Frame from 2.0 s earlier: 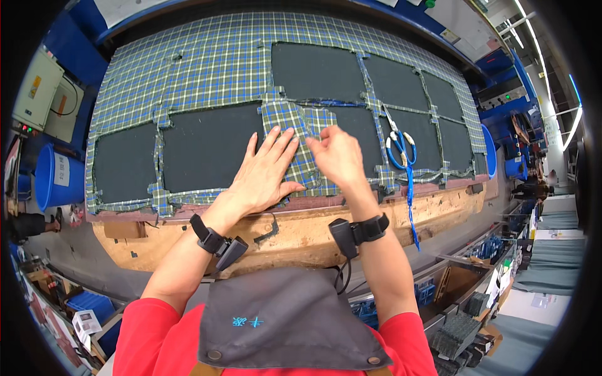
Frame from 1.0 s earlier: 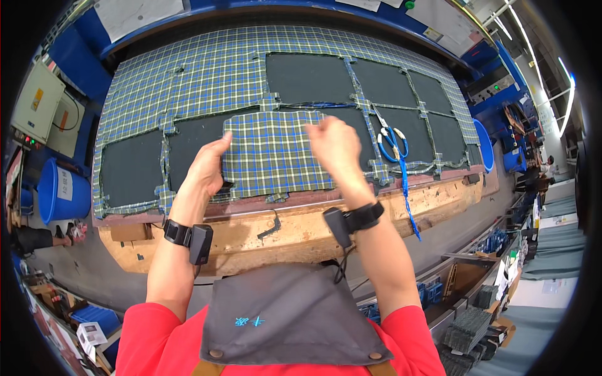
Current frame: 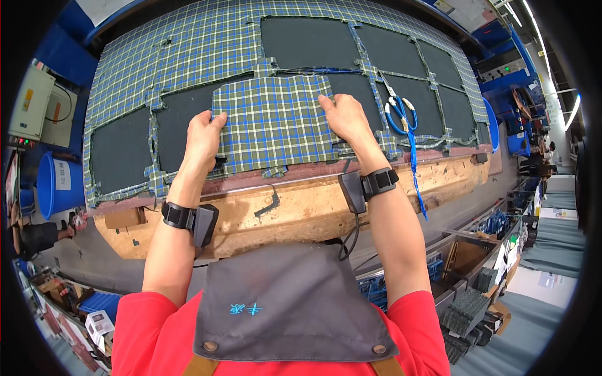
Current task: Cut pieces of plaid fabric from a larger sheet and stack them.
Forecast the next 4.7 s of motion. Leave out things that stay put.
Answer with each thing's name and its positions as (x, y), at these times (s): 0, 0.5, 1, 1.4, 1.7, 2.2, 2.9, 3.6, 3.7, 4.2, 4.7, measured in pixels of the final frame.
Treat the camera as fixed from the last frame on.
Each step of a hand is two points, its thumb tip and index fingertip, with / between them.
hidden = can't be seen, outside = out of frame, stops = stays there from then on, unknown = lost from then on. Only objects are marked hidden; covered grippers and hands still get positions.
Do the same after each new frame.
green plaid fabric piece stack: (274, 123) (273, 120) (361, 165) (438, 247) (440, 283) (461, 278) (477, 299) (461, 319) stops
left hand: (223, 114)/(223, 119) (222, 106)/(223, 108) (319, 124)/(325, 129) (449, 217)/(447, 219) (457, 257)/(453, 258) (477, 257)/(473, 258) (492, 289)/(490, 287) (475, 313)/(475, 310) stops
right hand: (321, 98)/(331, 111) (327, 92)/(337, 108) (425, 177)/(419, 189) (454, 274)/(445, 278) (446, 309)/(437, 311) (462, 304)/(454, 308) (472, 321)/(466, 322) (455, 336)/(449, 336) stops

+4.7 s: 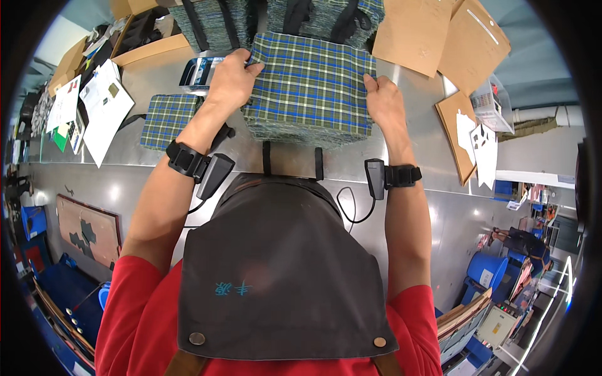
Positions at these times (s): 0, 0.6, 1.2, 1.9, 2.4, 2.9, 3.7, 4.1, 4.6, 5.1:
green plaid fabric piece stack: (310, 83) (310, 85) (299, 94) stops
blue-handled scissors with ribbon: (407, 365) (407, 365) (407, 365) (407, 365) (407, 365) (407, 365) (407, 365) (407, 365) (407, 365) (395, 365)
left hand: (259, 64)/(248, 62) (273, 75)/(258, 49) (283, 130)/(302, 92) (263, 71)/(246, 58) (265, 72)/(248, 54) (291, 78)/(293, 52) (357, 90)/(365, 69) (423, 221)/(428, 218) (458, 233)/(458, 232) (473, 273)/(473, 276)

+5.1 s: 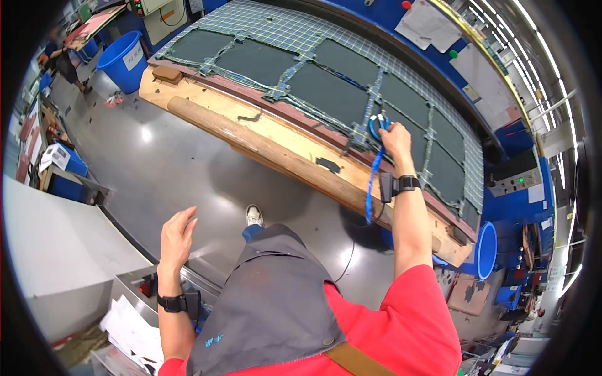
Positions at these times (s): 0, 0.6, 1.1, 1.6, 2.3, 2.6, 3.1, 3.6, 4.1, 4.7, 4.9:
blue-handled scissors with ribbon: (380, 122) (423, 126) (360, 67) (314, 36) (320, 55) (324, 80) (322, 70) stops
left hand: (193, 220)/(192, 208) (188, 113)/(194, 108) (192, 118)/(195, 117) (190, 114)/(199, 116) (276, 43)/(279, 43) (290, 56)/(294, 52) (287, 60)/(294, 57) (292, 52)/(300, 49) (289, 59)/(299, 54) (294, 49)/(295, 48) (293, 50)/(294, 48)
right hand: (383, 130)/(391, 131) (416, 138)/(418, 141) (354, 80)/(359, 87) (328, 35)/(309, 52) (317, 58)/(315, 77) (316, 89)/(329, 104) (310, 73)/(316, 74) (304, 70)/(307, 69) (304, 70)/(307, 69) (304, 69)/(307, 70) (306, 62)/(307, 63)

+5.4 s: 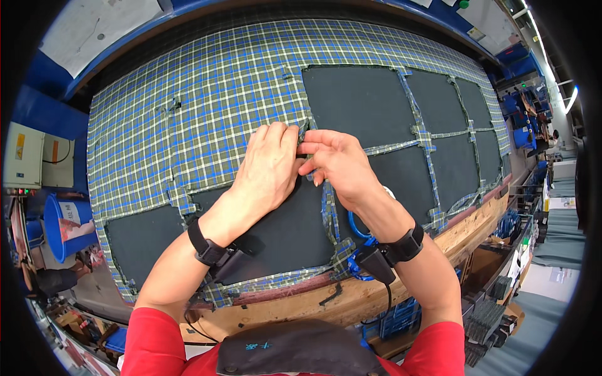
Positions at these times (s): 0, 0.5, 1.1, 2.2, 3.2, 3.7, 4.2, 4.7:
blue-handled scissors with ribbon: (362, 214) (362, 214) (362, 214) (324, 154) (313, 131) (318, 124) (302, 103) (295, 96)
green plaid fabric piece stack: (237, 126) (236, 122) (231, 129) (235, 131) (231, 129) (227, 127) stops
left hand: (295, 160)/(299, 129) (285, 136)/(285, 124) (271, 130)/(266, 120) (275, 129)/(273, 120) (273, 132)/(271, 121) (248, 126)/(243, 118) (243, 128)/(236, 119) (245, 130)/(237, 120)
right hand: (315, 153)/(305, 136) (318, 147)/(309, 130) (370, 198)/(379, 186) (334, 125)/(315, 181) (314, 101)/(309, 146) (327, 87)/(309, 150) (309, 70)/(292, 133) (311, 61)/(280, 117)

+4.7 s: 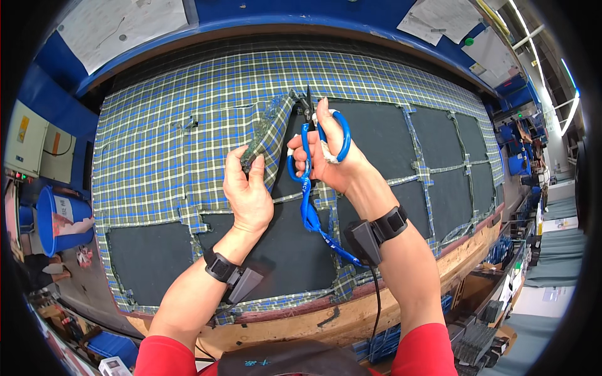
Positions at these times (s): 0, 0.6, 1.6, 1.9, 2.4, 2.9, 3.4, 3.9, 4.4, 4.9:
blue-handled scissors with ribbon: (314, 132) (309, 128) (319, 208) (319, 208) (319, 208) (319, 208) (319, 208) (319, 208) (332, 214) (415, 180)
green plaid fabric piece stack: (239, 149) (237, 148) (232, 155) (251, 156) (255, 144) (260, 151) (265, 150) (260, 160) stops
left hand: (259, 157)/(252, 146) (259, 157)/(255, 147) (264, 158)/(263, 145) (302, 181)/(302, 159) (233, 188)/(269, 179) (212, 179)/(218, 174) (210, 159)/(204, 147) (210, 142)/(202, 129) (216, 125)/(210, 122) (215, 137)/(217, 124)
right hand: (328, 97)/(294, 148) (307, 105)/(303, 151) (293, 130)/(309, 148) (287, 134)/(293, 140) (291, 116)/(317, 100) (310, 134)/(306, 130) (310, 139)/(306, 130) (313, 156)/(312, 150) (345, 228)/(356, 207) (412, 219)/(422, 191)

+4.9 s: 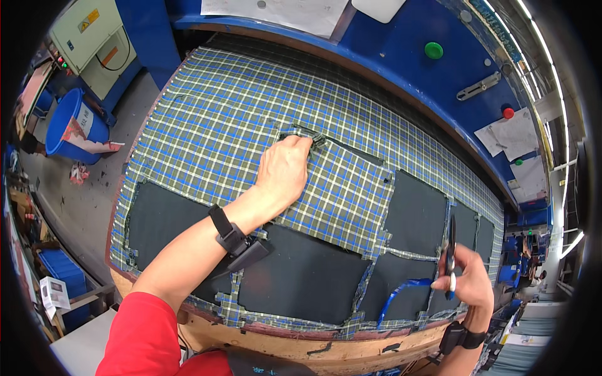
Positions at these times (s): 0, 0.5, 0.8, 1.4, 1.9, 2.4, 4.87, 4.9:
blue-handled scissors with ribbon: (451, 263) (341, 134) (334, 130) (323, 126) (315, 125) (314, 127) (373, 151) (372, 149)
left hand: (301, 154)/(307, 142) (300, 168)/(310, 144) (298, 168)/(309, 145) (300, 160)/(309, 141) (294, 161)/(308, 140) (292, 165)/(308, 143) (296, 149)/(308, 140) (296, 149)/(308, 140)
right hand: (430, 289)/(444, 271) (362, 149)/(378, 130) (357, 144)/(366, 122) (344, 116)/(354, 121) (340, 130)/(346, 134) (328, 109)/(330, 108) (358, 164)/(383, 178) (356, 162)/(382, 176)

